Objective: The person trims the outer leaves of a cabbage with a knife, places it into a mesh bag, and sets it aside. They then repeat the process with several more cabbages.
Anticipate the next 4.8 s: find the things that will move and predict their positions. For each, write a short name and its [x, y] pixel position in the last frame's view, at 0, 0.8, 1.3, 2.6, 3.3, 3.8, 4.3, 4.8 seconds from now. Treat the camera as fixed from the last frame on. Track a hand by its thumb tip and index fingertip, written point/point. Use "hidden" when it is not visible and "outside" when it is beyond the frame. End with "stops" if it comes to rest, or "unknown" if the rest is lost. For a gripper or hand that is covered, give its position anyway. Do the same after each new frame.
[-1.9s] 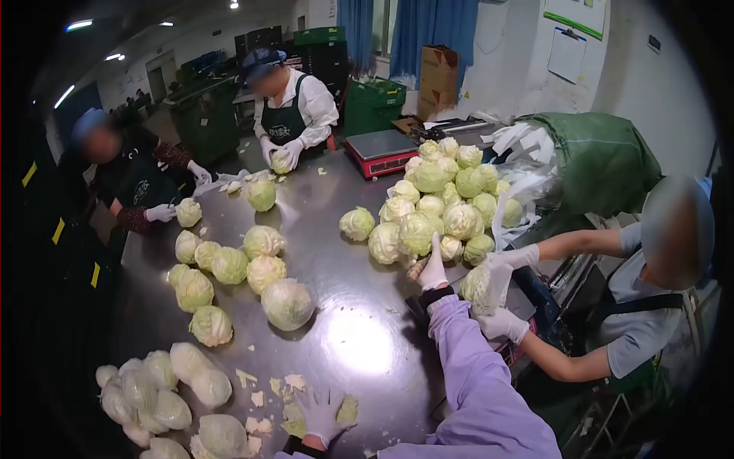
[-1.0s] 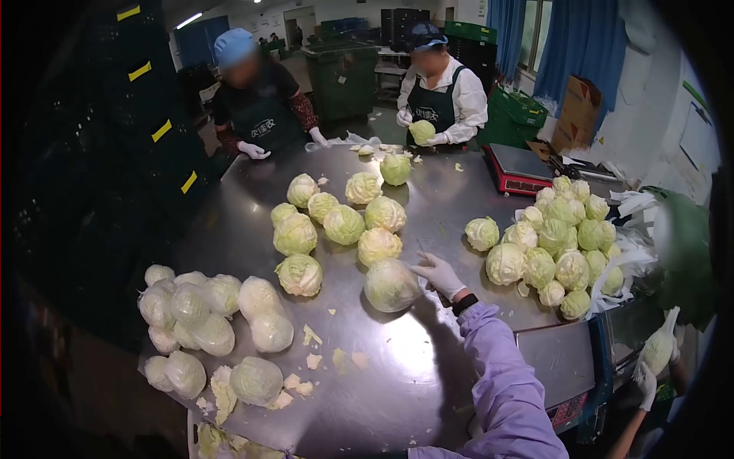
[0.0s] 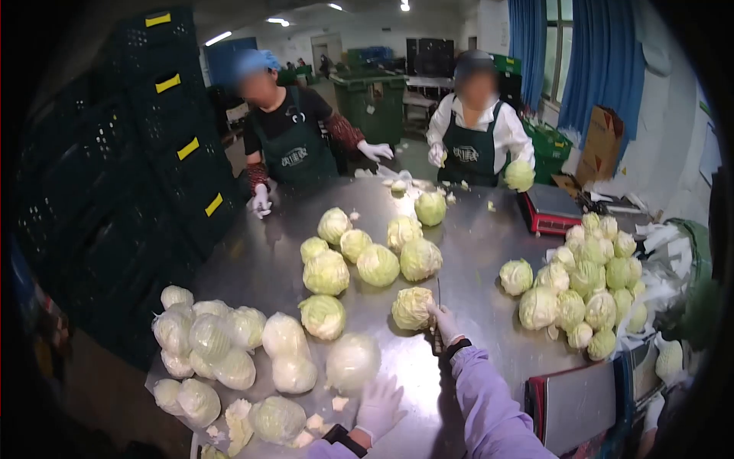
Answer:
curved knife: [438, 308] outside outside outside [387, 445] [427, 415] [367, 457] [395, 425]
pale yellow cabbage: [413, 309] outside outside outside outside outside outside outside
bunch of loose cabbage leaves: hidden hidden hidden hidden hidden [410, 436] [390, 440] [367, 444]
left hand: [397, 409]/[389, 385] outside outside outside/[363, 454] outside/[364, 443] outside outside outside
right hand: [429, 306]/[428, 310] outside outside outside [396, 453]/[398, 449] [422, 437]/[425, 426] outside [392, 445]/[400, 436]

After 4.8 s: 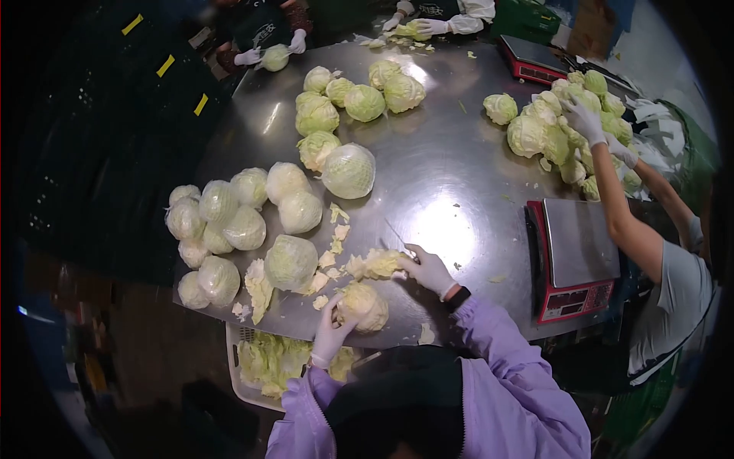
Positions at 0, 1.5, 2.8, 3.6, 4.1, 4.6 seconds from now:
curved knife: [400, 241] [410, 260] [386, 272] [348, 295] [375, 258] [391, 244]
left hand: [358, 322]/[345, 298] [363, 317]/[340, 291] [367, 332]/[348, 294] [359, 328]/[339, 292] [356, 320]/[336, 285] [326, 302]/[337, 290]
right hand: [401, 263]/[408, 255] [414, 275]/[417, 261] [371, 289]/[382, 258] [363, 309]/[365, 295] [379, 270]/[386, 271] [397, 261]/[401, 263]

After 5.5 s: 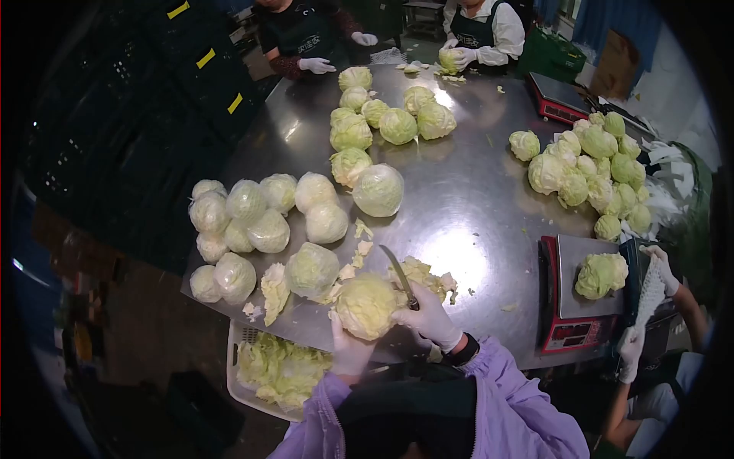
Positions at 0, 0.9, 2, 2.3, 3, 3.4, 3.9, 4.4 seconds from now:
curved knife: [401, 279] [381, 316] [439, 254] [432, 294] [426, 274] [376, 304] [366, 326] [412, 308]
pale yellow cabbage: [367, 306] [369, 316] [368, 321] [370, 321] [342, 320] [351, 316] [353, 309] [369, 318]
left hand: [328, 311]/[360, 290] [350, 327]/[337, 302] [338, 317]/[356, 293] [352, 330]/[345, 298] [360, 321]/[363, 299] [382, 320]/[368, 295] [395, 332]/[388, 309] [393, 314]/[387, 294]
right hand: [389, 312]/[397, 278] [405, 319]/[400, 299] [426, 289]/[434, 264] [419, 294]/[419, 286] [426, 296]/[437, 268] [380, 320]/[383, 292] [382, 330]/[381, 304] [394, 314]/[397, 285]

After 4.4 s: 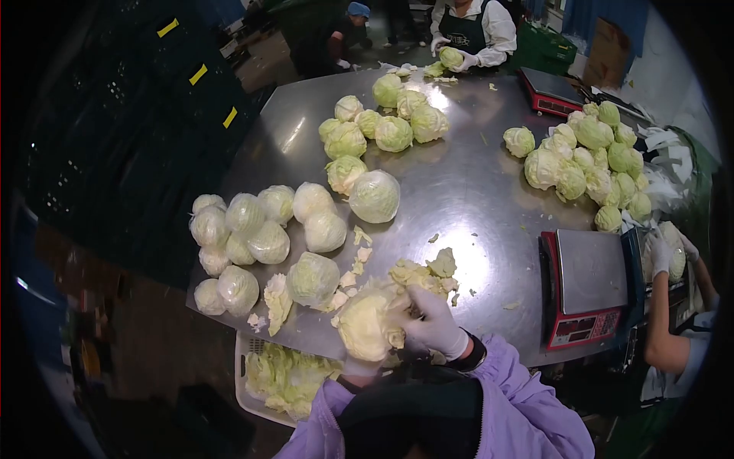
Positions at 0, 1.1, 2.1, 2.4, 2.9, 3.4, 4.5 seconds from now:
curved knife: [409, 312] [504, 246] [573, 170] [437, 250] [370, 308] [399, 275] [409, 305]
pale yellow cabbage: [370, 324] [466, 254] [545, 164] [540, 167] stops
light green cabbage: [313, 280] [313, 280] [313, 280] [313, 280] [313, 280] [370, 294] [385, 302]
clear plastic wrap with mesh sleeve: [313, 280] [313, 280] [313, 280] [313, 280] [313, 280] [370, 294] [385, 302]
bunch of loose cabbage leaves: [422, 275] [422, 275] [429, 272] [375, 318] [316, 381] hidden hidden
left hand: [392, 320]/[385, 299] [426, 293]/[421, 275] [453, 302]/[450, 276] [402, 343]/[398, 318] [283, 308]/[275, 303] [364, 308]/[339, 279] [398, 308]/[364, 280]
right hand: [392, 320]/[393, 291] [508, 249]/[483, 240] [566, 163]/[556, 163] [444, 268]/[444, 250] [381, 327]/[374, 317] [393, 297]/[390, 286] [425, 324]/[425, 320]

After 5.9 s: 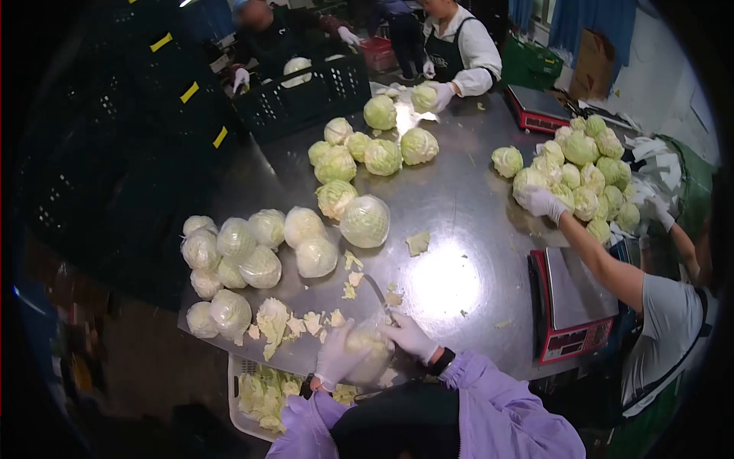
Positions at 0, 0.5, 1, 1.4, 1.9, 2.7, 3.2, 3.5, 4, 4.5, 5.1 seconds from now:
curved knife: [382, 302] [419, 295] [437, 312] [424, 302] [426, 289] [438, 305] [394, 323] [399, 312] [431, 290] [417, 310] [419, 312]
light green cabbage: [366, 350] [383, 355] [386, 337] [396, 331] [401, 321] [414, 324] [387, 323] [393, 320] [401, 320] [395, 328] [398, 334]
clear plastic wrap with mesh sleeve: [368, 344] [379, 345] [374, 340] [396, 338] [251, 370] [251, 416] stops
left hand: [366, 350]/[353, 326] [350, 349]/[363, 345] [358, 337]/[378, 325] [389, 330]/[406, 323] [227, 375]/[223, 371] [413, 341]/[395, 302] [388, 327]/[361, 309] [401, 325]/[369, 305] [401, 324]/[371, 300] [397, 339]/[371, 316] [399, 351]/[388, 310]
right hand: [378, 330]/[379, 331] [413, 318]/[414, 325] [427, 341]/[426, 330] [413, 327]/[410, 315] [419, 310]/[416, 301] [437, 307]/[429, 321] [407, 332]/[413, 307] [411, 325]/[418, 304] [436, 304]/[434, 305] [421, 321]/[427, 297] [415, 317]/[423, 312]

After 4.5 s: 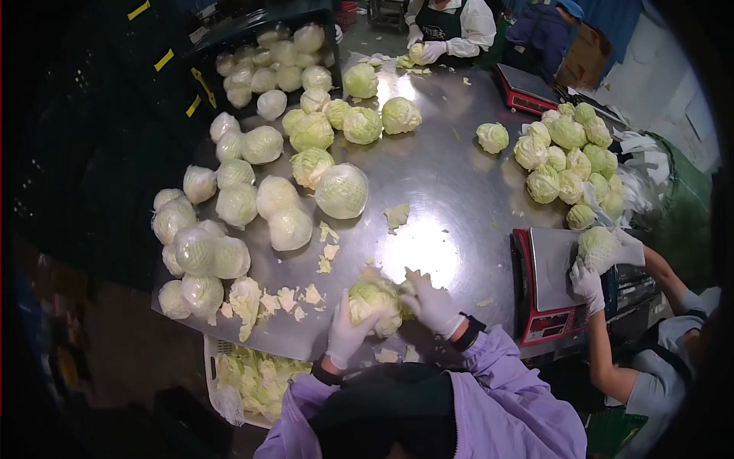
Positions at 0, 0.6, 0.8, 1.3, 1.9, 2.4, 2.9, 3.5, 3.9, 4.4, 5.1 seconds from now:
curved knife: [397, 287] [399, 289] [406, 282] [413, 253] [395, 265] [393, 285] [384, 289] [366, 308] [360, 306] [360, 289] [362, 279]
light green cabbage: [374, 305] [378, 311] [366, 313] [363, 315] [368, 315] [323, 309] [347, 314] [357, 304] [355, 305] [355, 299] [359, 293]
left hand: [376, 318]/[348, 293] [378, 330]/[366, 286] [361, 335]/[350, 291] [375, 339]/[352, 300] [368, 337]/[352, 295] [306, 314]/[313, 295] [331, 330]/[328, 316] [369, 324]/[330, 297] [369, 324]/[326, 300] [363, 306]/[328, 288] [361, 294]/[329, 282]
right hand: [401, 298]/[408, 273] [395, 294]/[403, 288] [401, 294]/[403, 279] [406, 278]/[414, 267] [403, 286]/[404, 281] [382, 301]/[389, 281] [375, 317]/[375, 298] [376, 321]/[381, 296] [373, 322]/[379, 293] [372, 301]/[376, 283] [374, 287]/[379, 285]

